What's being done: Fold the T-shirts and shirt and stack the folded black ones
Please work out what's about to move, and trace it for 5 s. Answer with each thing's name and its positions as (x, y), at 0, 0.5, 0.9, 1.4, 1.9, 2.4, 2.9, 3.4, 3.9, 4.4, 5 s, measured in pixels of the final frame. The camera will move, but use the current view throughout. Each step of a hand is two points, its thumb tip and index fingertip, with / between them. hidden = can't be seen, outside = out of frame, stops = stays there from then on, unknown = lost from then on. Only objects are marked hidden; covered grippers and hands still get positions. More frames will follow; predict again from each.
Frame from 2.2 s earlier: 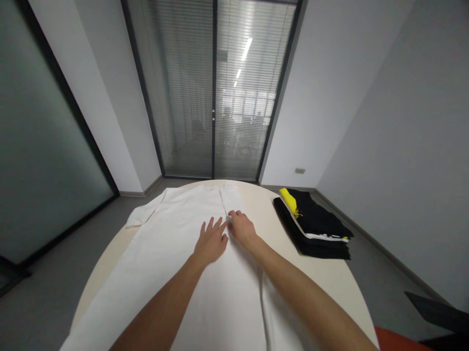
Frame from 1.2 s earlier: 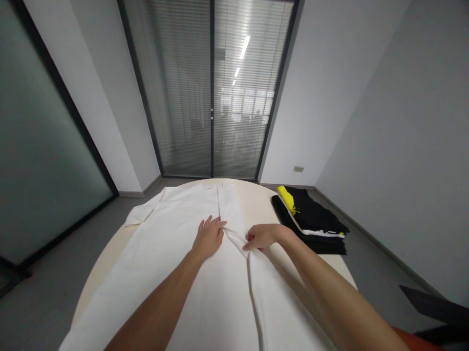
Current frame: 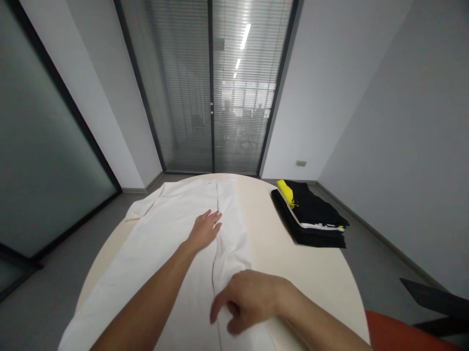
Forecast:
white T-shirt: (187, 258) (186, 259) (186, 259) (187, 259) (189, 252) (189, 252) (188, 254) (187, 260) (187, 257) (194, 242) (194, 239)
left hand: (219, 224)/(222, 215) (216, 222)/(219, 212) (217, 223)/(219, 213) (217, 217)/(219, 210) (220, 202)/(222, 197) (214, 204)/(218, 198) (212, 213)/(214, 205) (214, 236)/(212, 220) (183, 220)/(176, 210) (191, 209)/(185, 201) (200, 212)/(203, 207)
right hand: (234, 337)/(215, 324) (210, 346)/(190, 327) (238, 246)/(236, 242) (240, 243)/(236, 238) (240, 242)/(235, 237) (238, 239)/(235, 232) (242, 235)/(236, 233) (239, 234)/(236, 231) (237, 224)/(233, 221) (238, 209)/(234, 209) (239, 212)/(236, 207)

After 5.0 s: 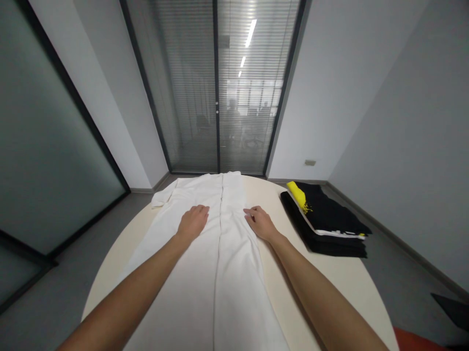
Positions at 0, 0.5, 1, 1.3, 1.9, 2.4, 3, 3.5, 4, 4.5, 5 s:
white T-shirt: (201, 244) (197, 252) (196, 250) (196, 250) (196, 249) (197, 250) (197, 250) (196, 250) (198, 250) (197, 250) (200, 253)
left hand: (207, 216)/(210, 211) (247, 318)/(250, 294) outside/(273, 340) outside outside (218, 282)/(224, 270) (218, 319)/(219, 316) (211, 321)/(215, 317) outside outside outside
right hand: (247, 216)/(244, 211) (253, 236)/(247, 227) (255, 240)/(249, 229) (255, 241)/(249, 229) (255, 241)/(250, 229) (255, 241)/(249, 231) (255, 241)/(250, 231) (255, 245)/(251, 236) (260, 282)/(250, 244) (252, 237)/(248, 231) (260, 233)/(253, 230)

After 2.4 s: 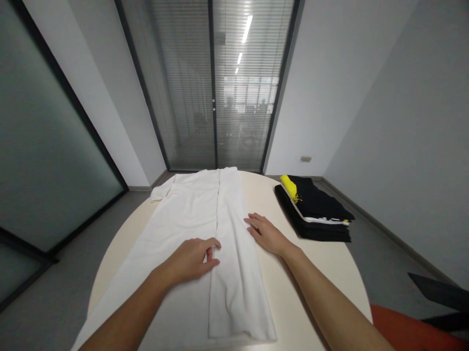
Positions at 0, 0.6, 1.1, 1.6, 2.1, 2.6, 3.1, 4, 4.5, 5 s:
white T-shirt: (195, 237) (195, 236) (194, 236) (196, 236) (195, 236) (198, 239) (210, 248) (211, 248) (216, 250) (226, 253)
left hand: (215, 263)/(220, 253) (214, 292)/(215, 290) (208, 294)/(212, 292) outside/(267, 321) outside/(274, 320) (263, 342)/(284, 324) outside unknown
right hand: (249, 228)/(244, 220) (249, 229)/(244, 220) (249, 232)/(245, 225) (253, 263)/(245, 232) (246, 225)/(243, 220) (254, 222)/(248, 219) (264, 223)/(263, 222) (265, 218)/(269, 222) (269, 216)/(272, 219) (281, 218)/(277, 217)

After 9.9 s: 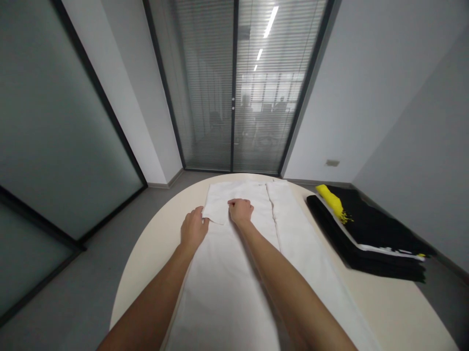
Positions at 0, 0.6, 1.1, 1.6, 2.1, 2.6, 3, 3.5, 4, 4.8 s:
white T-shirt: (247, 257) (246, 259) (248, 260) (248, 259) (250, 259) (252, 259) (254, 260) (265, 261) (280, 265) (281, 264)
left hand: (205, 218)/(203, 208) (204, 217)/(206, 214) (207, 215)/(203, 222) (208, 212)/(204, 210) (220, 217)/(211, 204) (227, 231)/(222, 218) (221, 242)/(218, 242) (248, 236)/(238, 231) (267, 263)/(259, 256) (286, 305)/(284, 286)
right hand: (234, 204)/(229, 203) (226, 208)/(231, 201) (224, 216)/(227, 206) (226, 216)/(228, 206) (223, 204)/(223, 202) (223, 206)/(225, 200) (231, 204)/(230, 194) (236, 196)/(235, 188) unknown

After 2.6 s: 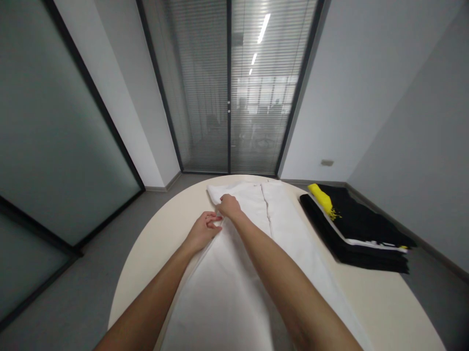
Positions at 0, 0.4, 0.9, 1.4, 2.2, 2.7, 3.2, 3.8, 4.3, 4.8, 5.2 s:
white T-shirt: (247, 256) (249, 257) (259, 258) (272, 260) (274, 260) (275, 262) (278, 269) (276, 264) (273, 250) (274, 245) (274, 244)
left hand: (222, 230)/(217, 218) (216, 241)/(214, 241) (241, 234)/(232, 229) (260, 259)/(252, 252) (276, 297)/(275, 280) (279, 349)/(276, 311) outside (248, 253)/(253, 248) (238, 244)/(242, 233) stops
right hand: (219, 207)/(221, 201) (227, 204)/(226, 195) (231, 197)/(231, 189) unknown

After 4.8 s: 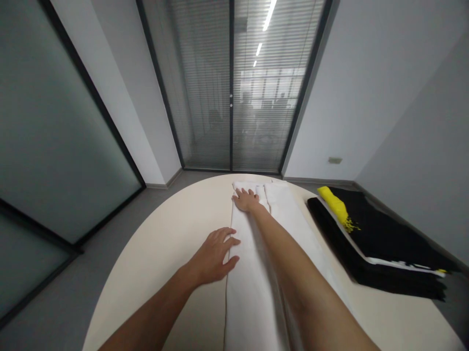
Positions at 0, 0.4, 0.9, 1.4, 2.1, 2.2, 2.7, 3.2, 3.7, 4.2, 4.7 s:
white T-shirt: (277, 258) (277, 257) (277, 254) (278, 259) (278, 261) (279, 261) (278, 262) (279, 275) (280, 281) (279, 276) (266, 258)
left hand: (235, 258)/(241, 244) (235, 254)/(241, 245) (234, 244)/(236, 246) (233, 245)/(236, 233) (234, 244)/(236, 229) (234, 245)/(236, 230) (233, 245)/(236, 232) (234, 248)/(236, 238) (236, 256)/(242, 241) (233, 237)/(238, 233) (230, 217)/(232, 216)
right hand: (234, 195)/(237, 187) (231, 198)/(234, 188) (229, 192)/(236, 180) (250, 193)/(253, 189) (260, 192)/(257, 182) (261, 192)/(258, 183) (255, 197)/(255, 193) (259, 216)/(262, 205) (282, 242)/(287, 226) (296, 231)/(288, 223) (292, 216)/(280, 208)

